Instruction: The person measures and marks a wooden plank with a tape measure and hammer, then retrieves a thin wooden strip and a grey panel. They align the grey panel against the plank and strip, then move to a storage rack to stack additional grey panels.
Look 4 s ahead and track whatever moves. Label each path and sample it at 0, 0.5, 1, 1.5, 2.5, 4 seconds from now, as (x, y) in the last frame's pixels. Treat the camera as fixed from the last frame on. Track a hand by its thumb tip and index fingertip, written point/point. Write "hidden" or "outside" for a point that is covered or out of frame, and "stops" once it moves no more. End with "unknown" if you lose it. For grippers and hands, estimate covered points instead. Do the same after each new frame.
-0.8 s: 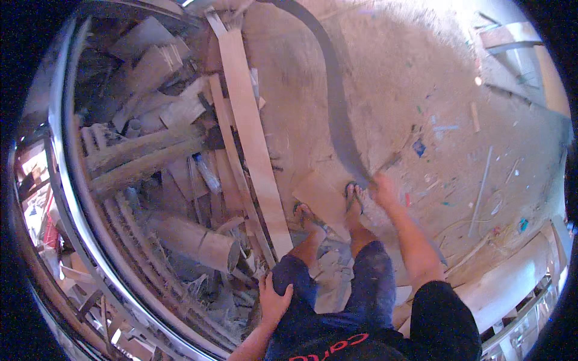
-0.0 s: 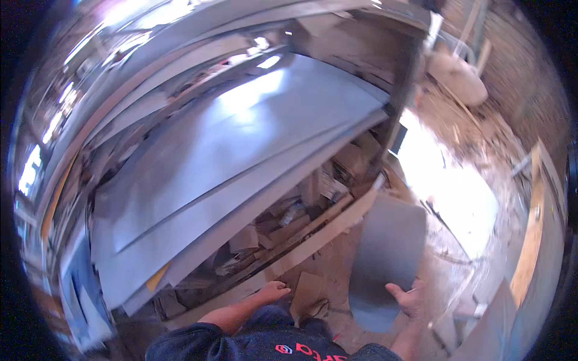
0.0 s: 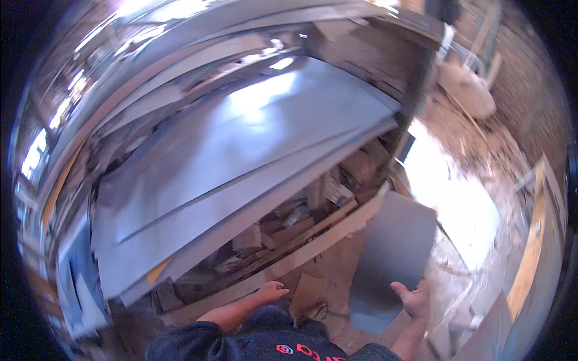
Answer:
long grey laminate panel: (396, 244) (396, 182) (305, 189) (315, 198) (237, 274) (144, 49)
left hand: (291, 290)/(284, 287) (282, 302)/(276, 306) (261, 303)/(276, 299) (226, 300)/(248, 275) (125, 323)/(117, 310) (63, 183)/(60, 178)
right hand: (396, 285)/(407, 274) (454, 185)/(463, 171) (374, 172)/(409, 132) (380, 191)/(372, 183) (449, 212)/(428, 194) outside

